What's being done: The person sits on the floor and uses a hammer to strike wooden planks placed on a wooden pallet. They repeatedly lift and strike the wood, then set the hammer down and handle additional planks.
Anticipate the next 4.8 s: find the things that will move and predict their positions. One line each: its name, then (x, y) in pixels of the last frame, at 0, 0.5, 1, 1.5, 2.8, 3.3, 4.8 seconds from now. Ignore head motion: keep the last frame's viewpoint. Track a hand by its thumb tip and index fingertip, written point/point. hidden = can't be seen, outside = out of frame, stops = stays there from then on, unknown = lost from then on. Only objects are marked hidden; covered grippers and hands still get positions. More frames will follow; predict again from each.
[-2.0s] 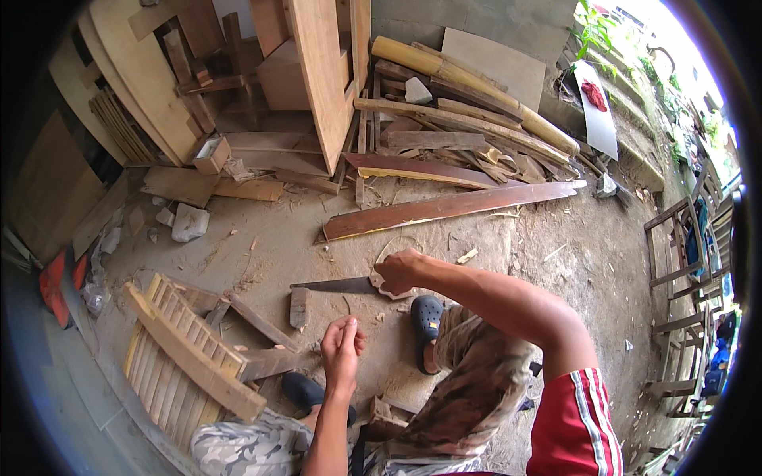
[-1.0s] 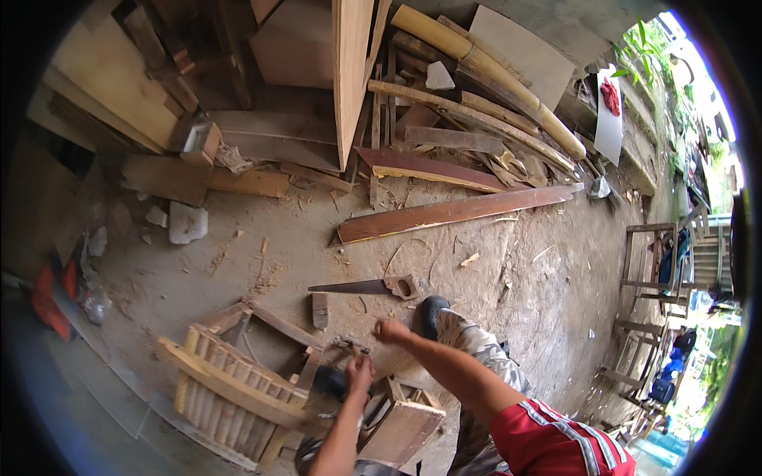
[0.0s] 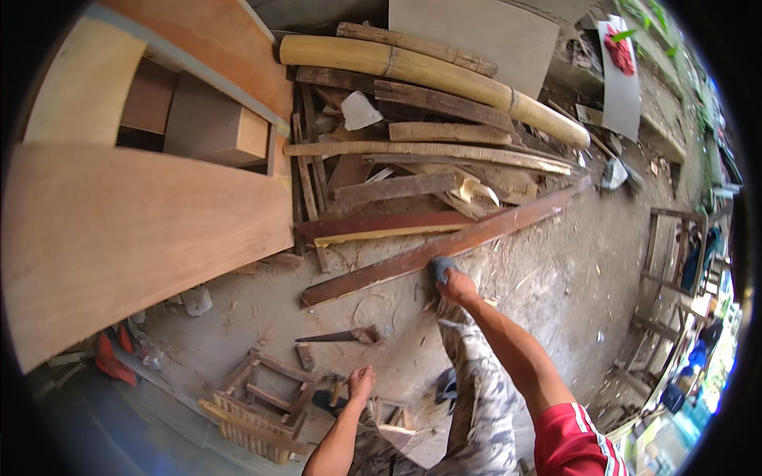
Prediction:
dark brown plank with nails: (443, 105) (443, 105) (433, 109) (433, 121) (431, 159) (398, 242) (311, 328)
short pale wood plank: (450, 133) (450, 133) (450, 133) (423, 138) (422, 179) (421, 223) (319, 326)
short grey-brown wood plank: hidden hidden hidden hidden (409, 177) (411, 237) (308, 323)
left hand: (372, 366)/(371, 367) (449, 301)/(447, 306) (437, 306)/(434, 311) (416, 145)/(414, 153) (425, 170)/(437, 171) (400, 258)/(424, 238) (319, 319)/(337, 307)
right hand: (439, 285)/(446, 273) (461, 130)/(468, 98) (456, 127)/(462, 103) (457, 139)/(457, 120) (462, 187)/(453, 161) (451, 264)/(441, 243) (351, 319)/(341, 299)

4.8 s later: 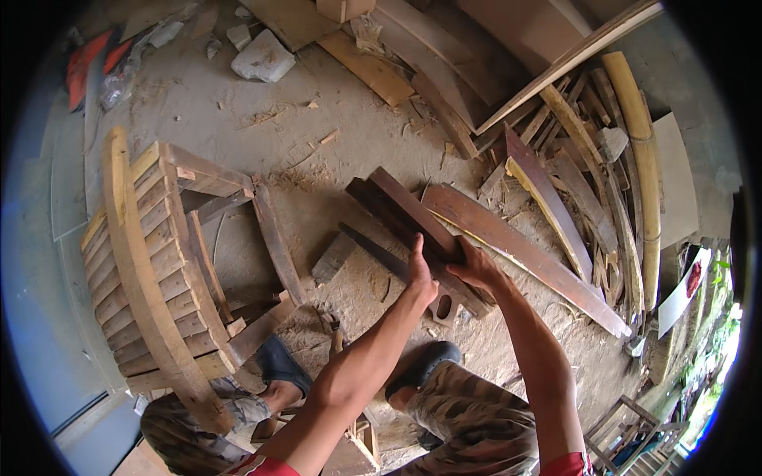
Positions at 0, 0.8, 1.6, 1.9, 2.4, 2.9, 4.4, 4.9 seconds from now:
dark brown plank with nails: (423, 226) (488, 245) (442, 279) (442, 281) (442, 281) (442, 281) (420, 275) (323, 313)
short pale wood plank: (405, 238) (442, 252) (442, 252) (442, 252) (442, 252) (434, 253) hidden hidden
short grey-brown wood plank: (387, 220) (445, 227) stops
left hand: (418, 230)/(426, 241) (391, 350)/(390, 327) (326, 385)/(323, 371) (327, 382)/(324, 367) (327, 377)/(324, 364) (330, 378)/(327, 366) (347, 384)/(343, 369) (287, 397)/(272, 323)
right hand: (449, 267)/(456, 236) (485, 238)/(499, 221) (445, 274)/(455, 260) (455, 286)/(471, 299) (427, 292)/(431, 297) (438, 291)/(461, 256) (431, 267)/(436, 264) (369, 253)/(361, 232)

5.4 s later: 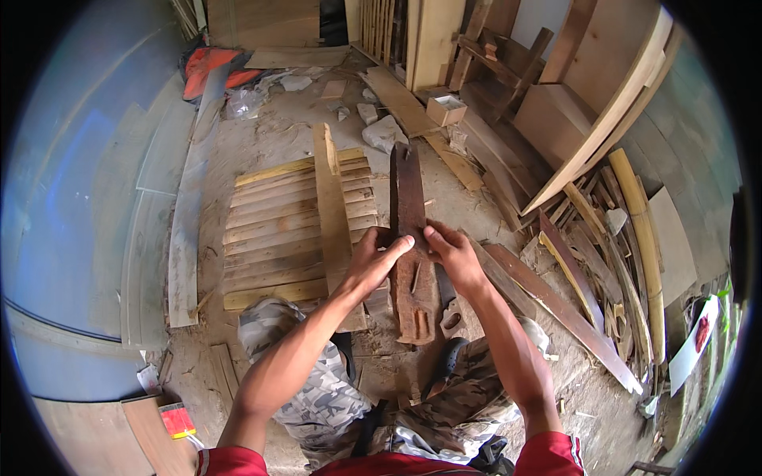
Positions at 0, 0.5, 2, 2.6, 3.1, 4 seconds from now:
dark brown plank with nails: (411, 244) (410, 245) (359, 215) (322, 183) (338, 144) (310, 155)
left hand: (413, 239)/(396, 239) (403, 240)/(393, 234) (368, 214)/(379, 213) (345, 197)/(350, 206) (378, 207)/(345, 185) (324, 193)/(333, 179)
right hand: (428, 226)/(420, 222) (421, 241)/(405, 248) (412, 258)/(402, 240) (388, 267)/(386, 253) (375, 234)/(374, 233) (371, 225)/(365, 224)

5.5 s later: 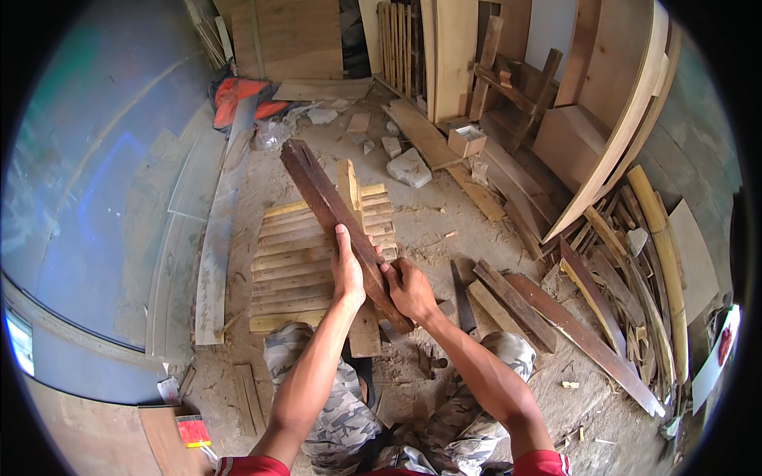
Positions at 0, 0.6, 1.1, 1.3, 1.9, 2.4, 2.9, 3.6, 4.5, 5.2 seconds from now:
dark brown plank with nails: (345, 232) (357, 242) (346, 242) (349, 241) (409, 224) (483, 226) (410, 250) (346, 313) (303, 219) (277, 226)
long light wood plank: (361, 303) (361, 303) (361, 303) (361, 303) (365, 271) (331, 250) (274, 263) (267, 272) stops
claw hammer: (429, 363) (429, 363) (429, 363) (429, 363) (429, 363) (429, 363) (429, 363) (437, 359) (446, 354) (457, 283)
left hand: (337, 227)/(360, 234) (356, 222)/(339, 234) (347, 222)/(332, 234) (340, 229)/(336, 231) (366, 248)/(337, 241) (342, 285)/(306, 247) (281, 293)/(254, 259) (326, 292)/(333, 278) (277, 243)/(284, 199) (256, 223)/(282, 196)
right hand: (384, 265)/(392, 271) (393, 270)/(384, 276) (391, 261)/(389, 281) (391, 286)/(391, 289) (449, 297)/(462, 258) (492, 292)/(511, 268) (457, 311)/(469, 273) (422, 346)/(429, 316) (426, 365)/(430, 369) (459, 311)/(467, 302)

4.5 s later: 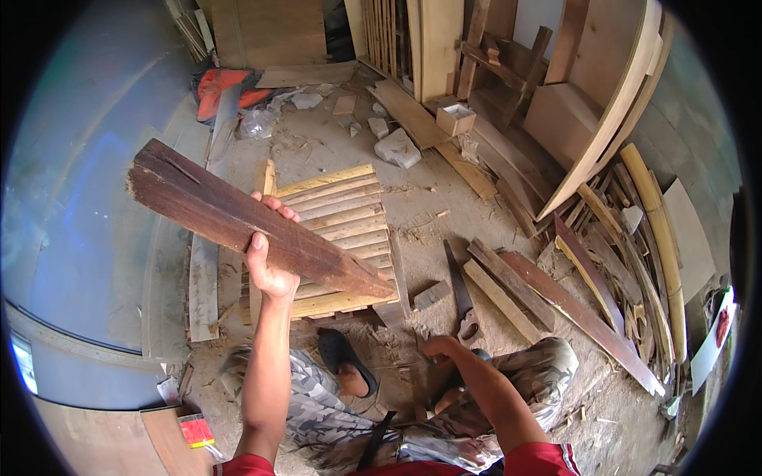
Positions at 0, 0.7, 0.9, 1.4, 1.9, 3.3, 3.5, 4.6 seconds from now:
dark brown plank with nails: (262, 228) (239, 239) (242, 234) (242, 235) (242, 235) (247, 224) (249, 230) (256, 230)
claw hammer: (429, 347) (424, 276) (405, 267) (372, 258) (318, 268) (351, 287) (346, 286) (358, 297)
left hand: (238, 256)/(242, 211) (217, 238)/(242, 208) (219, 228)/(250, 209) (225, 229)/(248, 203) (239, 221)/(250, 205) (241, 210)/(250, 196) (235, 210)/(247, 200) (234, 200)/(249, 196)
right hand: (410, 361)/(415, 364) (433, 303)/(440, 293) (419, 297)/(423, 281) (398, 280)/(408, 260) (362, 283)/(357, 250) (379, 306)/(375, 269) (374, 305)/(370, 268) (368, 316)/(375, 297)

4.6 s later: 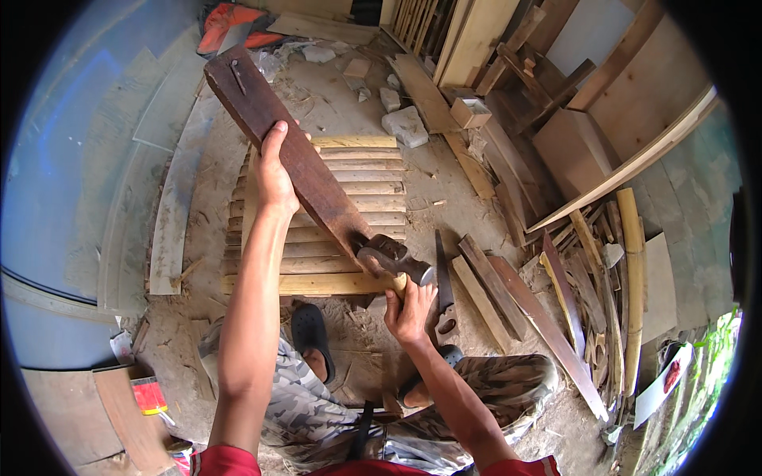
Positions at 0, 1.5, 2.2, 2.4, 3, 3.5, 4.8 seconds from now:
dark brown plank with nails: (295, 164) (322, 127) (375, 121) (415, 128) (405, 122) (345, 137) (344, 236)
claw hammer: (399, 274) (462, 232) (450, 234) (457, 219) (449, 245) (461, 252) (499, 285)
left hand: (282, 121)/(297, 121) (356, 119)/(347, 120) (436, 146)/(397, 135) (455, 157)/(411, 134) (446, 146)/(409, 131) (374, 147)/(356, 138) (301, 235)/(299, 234)
right hand: (389, 292)/(404, 274) (459, 258)/(460, 237) (451, 252)/(461, 240) (451, 248)/(461, 240) (446, 260)/(451, 260) (455, 273)/(457, 267) (490, 294)/(487, 292)

